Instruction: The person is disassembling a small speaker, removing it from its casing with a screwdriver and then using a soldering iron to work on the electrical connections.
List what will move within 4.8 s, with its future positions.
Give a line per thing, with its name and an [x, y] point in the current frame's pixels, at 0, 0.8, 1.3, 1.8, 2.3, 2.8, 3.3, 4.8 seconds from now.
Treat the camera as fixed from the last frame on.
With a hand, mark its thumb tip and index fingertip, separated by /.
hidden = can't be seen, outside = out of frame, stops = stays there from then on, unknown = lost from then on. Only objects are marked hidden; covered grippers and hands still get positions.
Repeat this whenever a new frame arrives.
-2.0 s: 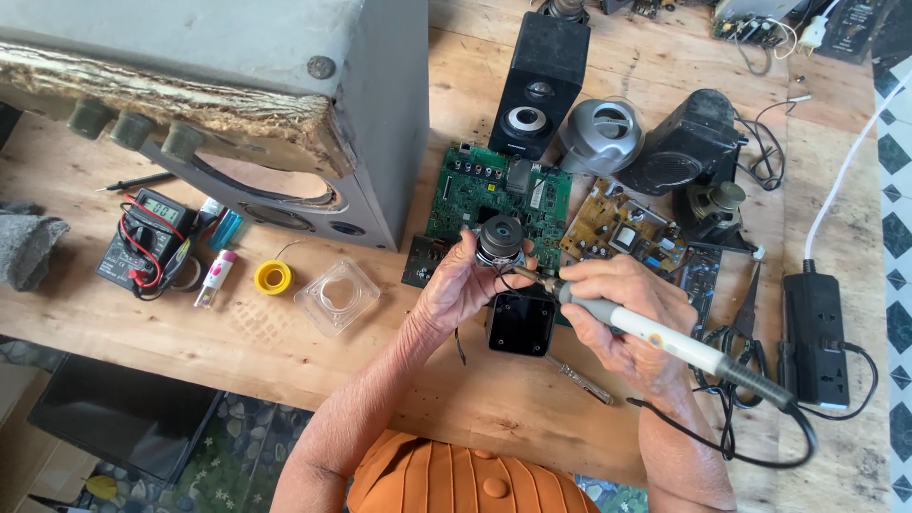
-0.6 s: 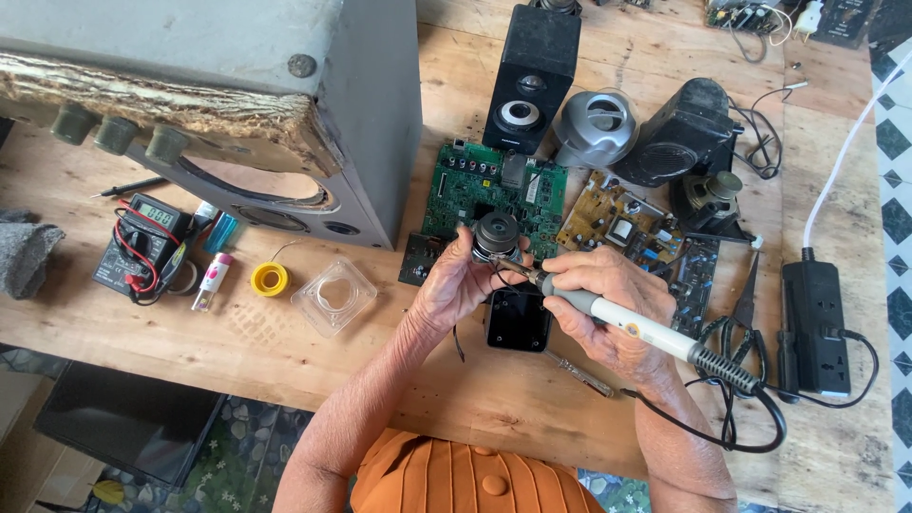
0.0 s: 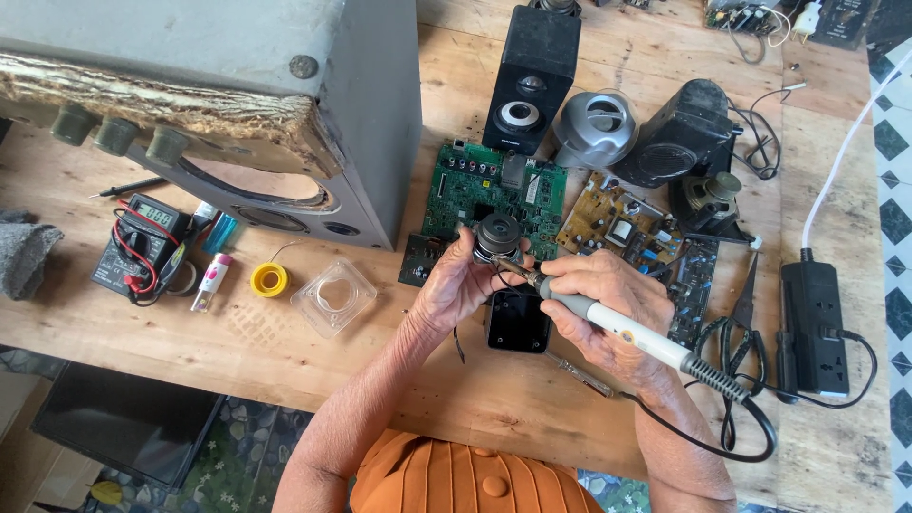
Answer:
white and grey soldering iron: [620, 325] [617, 323] [616, 324] [612, 324] [611, 317] [619, 318] [618, 326] [635, 362]
right hand: [539, 295]/[546, 281] [540, 295]/[545, 285] [538, 295]/[550, 281] [540, 296]/[548, 283] [535, 295]/[554, 281] [545, 301]/[560, 281] [549, 302]/[561, 285] [559, 333]/[572, 311]

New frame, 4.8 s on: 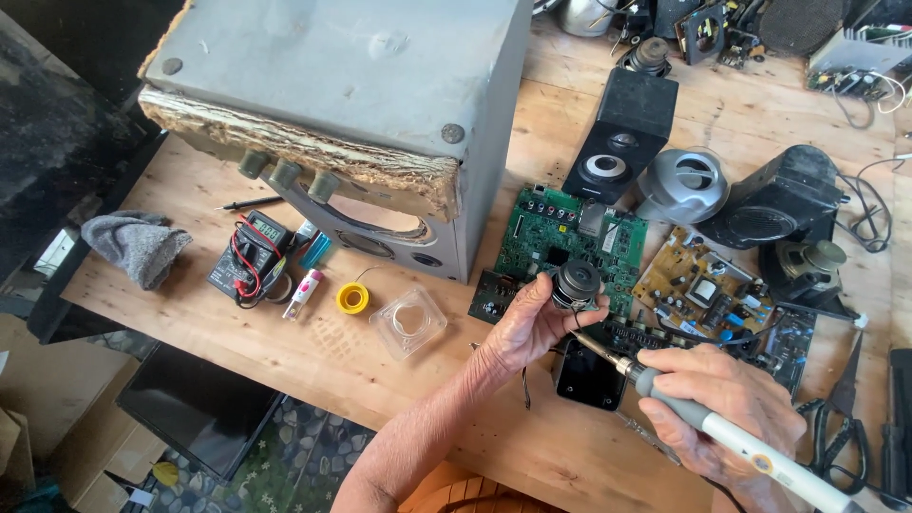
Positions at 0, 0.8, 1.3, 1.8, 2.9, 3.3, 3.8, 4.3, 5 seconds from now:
white and grey soldering iron: [732, 439] [747, 437] [770, 440] [756, 429] [726, 404] [717, 406] [714, 401] [711, 391] [720, 399]
right hand: [648, 395]/[661, 374] [656, 387]/[675, 367] [674, 398]/[694, 376] [656, 386]/[674, 368] [637, 364]/[648, 346] [630, 360]/[642, 347] [628, 357]/[637, 342] [628, 350]/[637, 337] [630, 352]/[643, 342]

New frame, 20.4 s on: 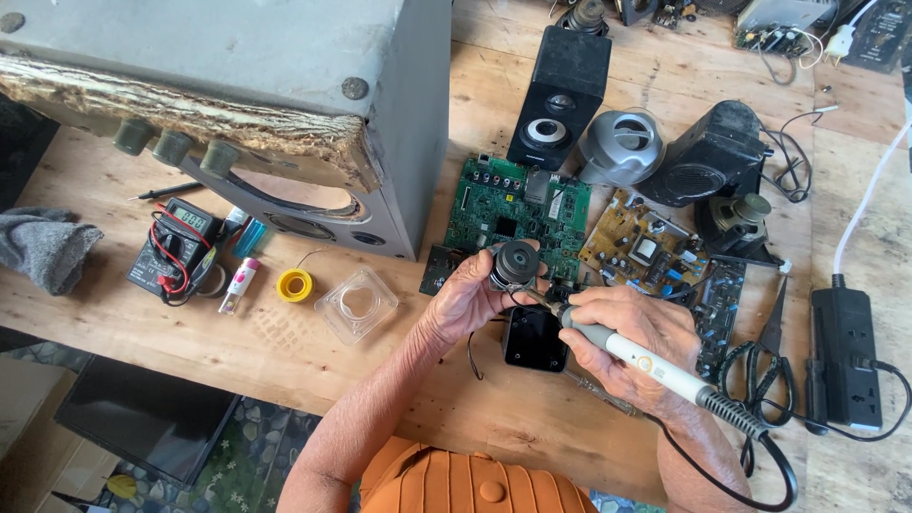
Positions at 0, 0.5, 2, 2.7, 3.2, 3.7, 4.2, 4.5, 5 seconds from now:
white and grey soldering iron: [638, 361] [639, 357] [625, 354] [623, 351] [621, 345] [613, 347] [612, 350] [607, 345] [601, 341]
right hand: [565, 324]/[576, 314] [566, 323]/[576, 313] [552, 328]/[568, 315] [553, 327]/[565, 312] [551, 324]/[563, 309] [547, 327]/[562, 309] [546, 328]/[561, 310] [543, 326]/[556, 306] [536, 326]/[547, 304]

